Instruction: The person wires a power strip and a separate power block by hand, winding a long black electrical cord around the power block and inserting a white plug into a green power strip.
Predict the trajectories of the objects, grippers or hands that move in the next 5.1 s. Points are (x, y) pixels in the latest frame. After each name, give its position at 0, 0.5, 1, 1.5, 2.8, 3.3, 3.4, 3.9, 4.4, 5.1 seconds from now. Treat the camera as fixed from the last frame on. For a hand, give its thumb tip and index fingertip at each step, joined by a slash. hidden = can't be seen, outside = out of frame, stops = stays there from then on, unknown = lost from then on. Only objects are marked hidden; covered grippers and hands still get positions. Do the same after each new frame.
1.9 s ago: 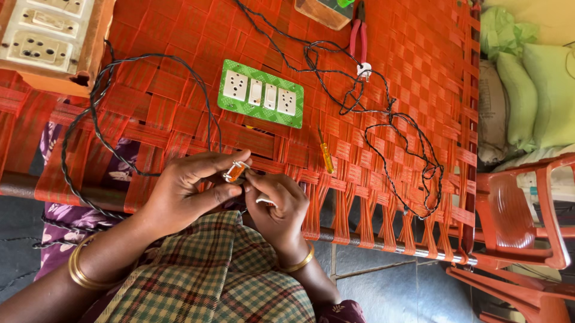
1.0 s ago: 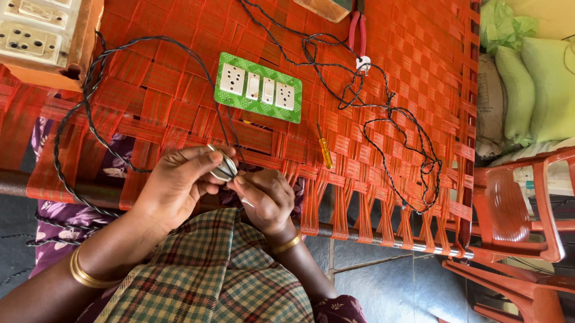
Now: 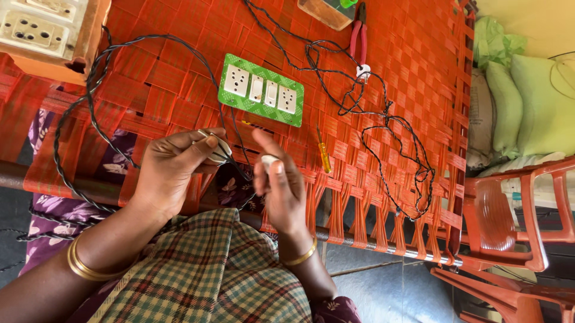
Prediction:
white two-pin plug: (219, 151) (221, 150) (221, 149) (224, 155) (237, 157) (243, 160) (240, 160) (240, 161) stops
white plug cover: (270, 161) (241, 183) (253, 176) (228, 160) (242, 161) (247, 164) (243, 165) stops
left hand: (210, 140)/(218, 143) (212, 141)/(221, 144) (211, 139)/(220, 138) (218, 152)/(229, 140) (233, 171)/(241, 135) (226, 167)/(231, 158) (223, 166)/(225, 160) (222, 168)/(229, 156) (217, 165)/(222, 159) (218, 166)/(221, 156)
right hand: (277, 163)/(262, 136) (224, 193)/(236, 162) (235, 185)/(249, 158) (218, 173)/(237, 159) (239, 169)/(247, 150) (235, 173)/(254, 152) (232, 175)/(251, 153) (234, 176)/(253, 153) (231, 178)/(249, 155) (230, 183)/(251, 157)

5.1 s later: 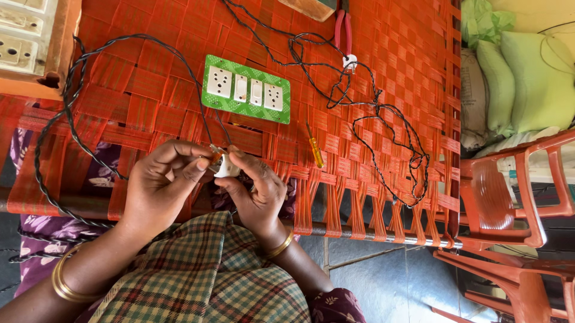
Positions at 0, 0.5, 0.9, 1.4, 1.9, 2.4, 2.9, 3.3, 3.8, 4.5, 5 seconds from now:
white two-pin plug: (221, 162) (224, 163) (228, 164) (228, 173) (211, 162) (224, 187) (199, 170) (192, 168) (189, 133) (214, 114) (216, 120)
black twisted electrical cord: (133, 37) (127, 35) (123, 33) (117, 32) (107, 30) (108, 21) (135, 48) (152, 48) (147, 34) (139, 31) (125, 27)
left hand: (201, 166)/(204, 155) (206, 170)/(208, 165) (212, 184)/(211, 152) (225, 193)/(230, 159) (217, 173)/(181, 112) (225, 193)/(201, 135) (190, 172)/(206, 169) (175, 170)/(198, 161) (185, 136)/(191, 129) (219, 118)/(224, 112) (219, 132)/(194, 73)
right hand: (215, 182)/(234, 154) (217, 177)/(234, 154) (225, 180)/(240, 156) (228, 184)/(243, 167) (215, 179)/(229, 158) (235, 187)/(247, 178) (203, 207)/(228, 162) (201, 193)/(213, 180) (254, 139)/(255, 129) (248, 109)/(248, 107) (227, 125)/(223, 115)

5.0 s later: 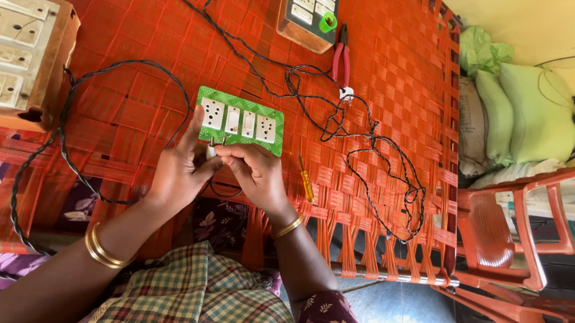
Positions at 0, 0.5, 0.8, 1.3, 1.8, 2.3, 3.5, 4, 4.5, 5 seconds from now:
white two-pin plug: (214, 151) (212, 151) (215, 155) (215, 157) (214, 156) (215, 160) (216, 180) (215, 274) (218, 288) (221, 288)
black twisted electrical cord: (128, 62) (124, 62) (120, 62) (118, 61) (117, 62) (121, 65) (145, 66) (97, 85) (98, 193) (110, 196)
left hand: (217, 161)/(194, 105) (217, 163)/(186, 108) (218, 167)/(194, 111) (225, 169)/(201, 111) (219, 167)/(200, 117) (221, 175)/(199, 119) (220, 191)/(216, 170) (206, 286)/(208, 273) (210, 298)/(211, 296) (212, 298)/(207, 298)
right hand: (224, 156)/(220, 147) (242, 148)/(241, 140) (225, 158)/(223, 153) (227, 159)/(221, 155) (227, 164)/(217, 156) (222, 162)/(224, 156) (241, 148)/(241, 144) (234, 263)/(242, 252) (228, 290)/(230, 281) (238, 300)/(230, 286)

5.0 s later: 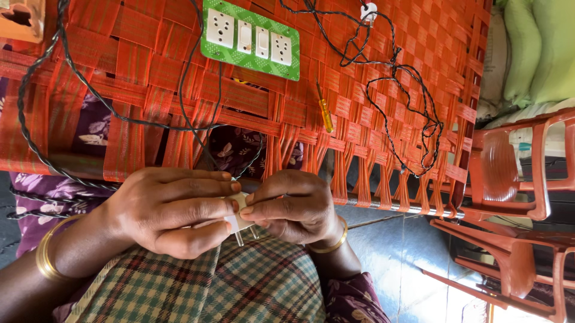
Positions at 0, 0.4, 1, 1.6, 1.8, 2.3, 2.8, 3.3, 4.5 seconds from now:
white two-pin plug: (239, 215) (240, 213) (238, 207) (232, 212) (222, 188) outside outside outside outside
yellow screwdriver: (324, 112) (324, 112) (324, 112) (324, 112) (324, 112) (319, 102) (250, 6) (258, 23) (246, 11)
black twisted electrical cord: (112, 111) (114, 114) (118, 113) outside outside outside outside outside outside
left hand: (230, 224)/(225, 223) (232, 223)/(228, 229) (237, 221)/(236, 231) (229, 213)/(230, 200) (221, 188)/(219, 168) outside outside (207, 5)/outside (208, 11)/(189, 6)
right hand: (256, 227)/(248, 214) (252, 220)/(251, 209) (257, 224)/(250, 210) (262, 227)/(248, 207) (269, 208)/(260, 173) (316, 112)/(317, 101) (249, 29)/outside (260, 38)/(260, 15) (249, 42)/(249, 15)

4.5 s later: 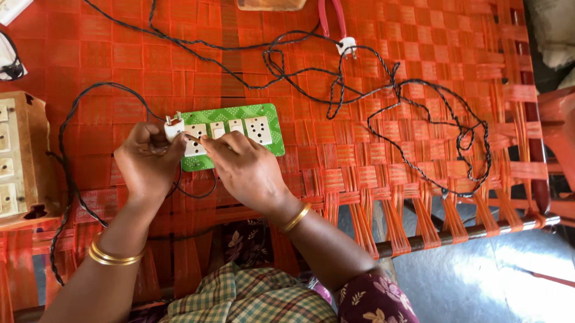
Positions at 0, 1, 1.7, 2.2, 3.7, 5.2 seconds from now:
black twisted electrical cord: (101, 84) (114, 87) (113, 86) stops
right hand: (215, 158)/(205, 140) (215, 155)/(213, 144) (208, 162)/(215, 139) (205, 157)/(217, 142) (224, 159)/(213, 141) (219, 165)/(203, 138)

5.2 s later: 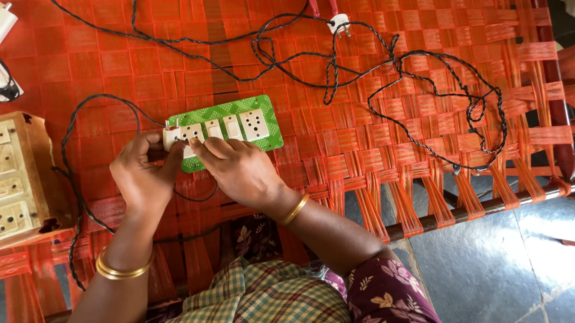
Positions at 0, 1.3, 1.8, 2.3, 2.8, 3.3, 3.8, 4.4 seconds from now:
white two-pin plug: (172, 137) (176, 131) (162, 123) (171, 129) (178, 128) (181, 131) stops
yellow screwdriver: (190, 142) (212, 144) (230, 140) (200, 140) (199, 135) (200, 139) (204, 140) (195, 139)
left hand: (177, 143)/(166, 141) (183, 147)/(174, 136) (173, 137)/(163, 122) (179, 141)/(167, 135) (184, 139)/(174, 136) (186, 142)/(177, 134) (192, 142)/(175, 133) (185, 139)/(175, 131)
right hand: (215, 164)/(195, 140) (206, 149)/(197, 138) (229, 151)/(217, 124) (217, 153)/(206, 134) (218, 156)/(205, 134) (221, 159)/(203, 137) (227, 159)/(205, 142) (211, 164)/(197, 138)

